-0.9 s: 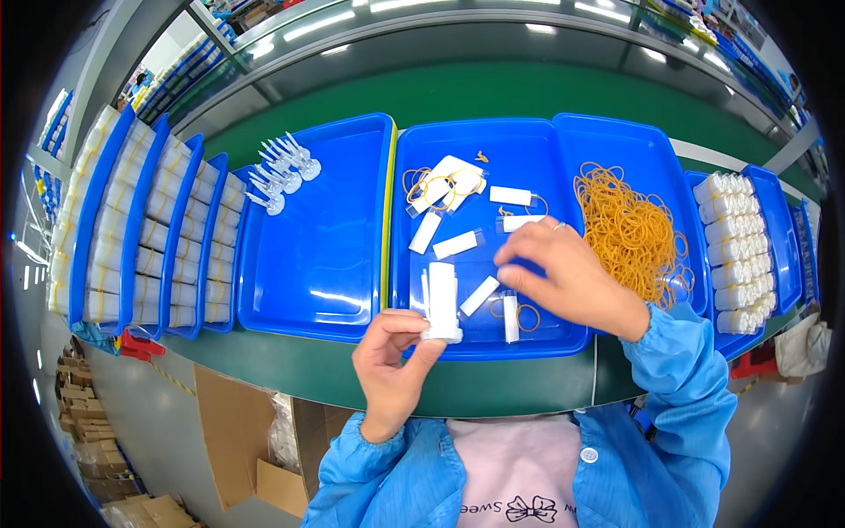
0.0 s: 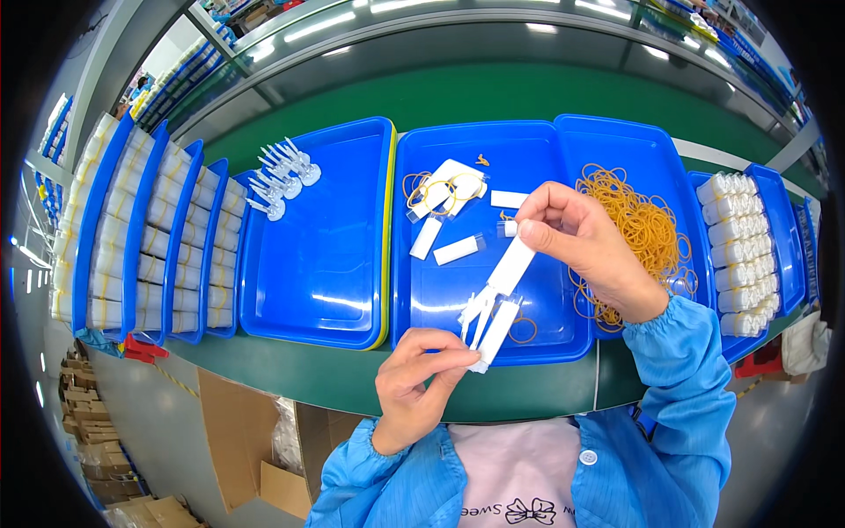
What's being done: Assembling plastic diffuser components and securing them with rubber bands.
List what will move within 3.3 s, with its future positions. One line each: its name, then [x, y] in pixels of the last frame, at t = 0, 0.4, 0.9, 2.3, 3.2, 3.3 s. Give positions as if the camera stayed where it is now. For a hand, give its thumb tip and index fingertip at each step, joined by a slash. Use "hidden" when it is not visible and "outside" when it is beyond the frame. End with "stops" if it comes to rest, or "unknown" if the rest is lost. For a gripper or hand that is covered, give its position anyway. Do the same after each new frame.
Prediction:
clear pronged diffuser holder with white pads: [481, 343] [467, 343] [407, 325] [476, 344] [438, 331] [439, 335]
white rectangular diffuser pad: [511, 265] [483, 326] [413, 299] hidden hidden hidden
white rectangular diffuser pad: hidden hidden hidden [492, 287] [449, 311] [451, 315]
left hand: [468, 364]/[471, 352] [457, 351]/[449, 333] [400, 341]/[392, 327] [459, 363]/[472, 354] [428, 348]/[426, 332] [429, 350]/[428, 334]
right hand: [520, 231]/[520, 228] [486, 293]/[490, 287] [483, 314]/[458, 300] [476, 249]/[488, 262] [469, 240]/[470, 235] [466, 236]/[467, 233]

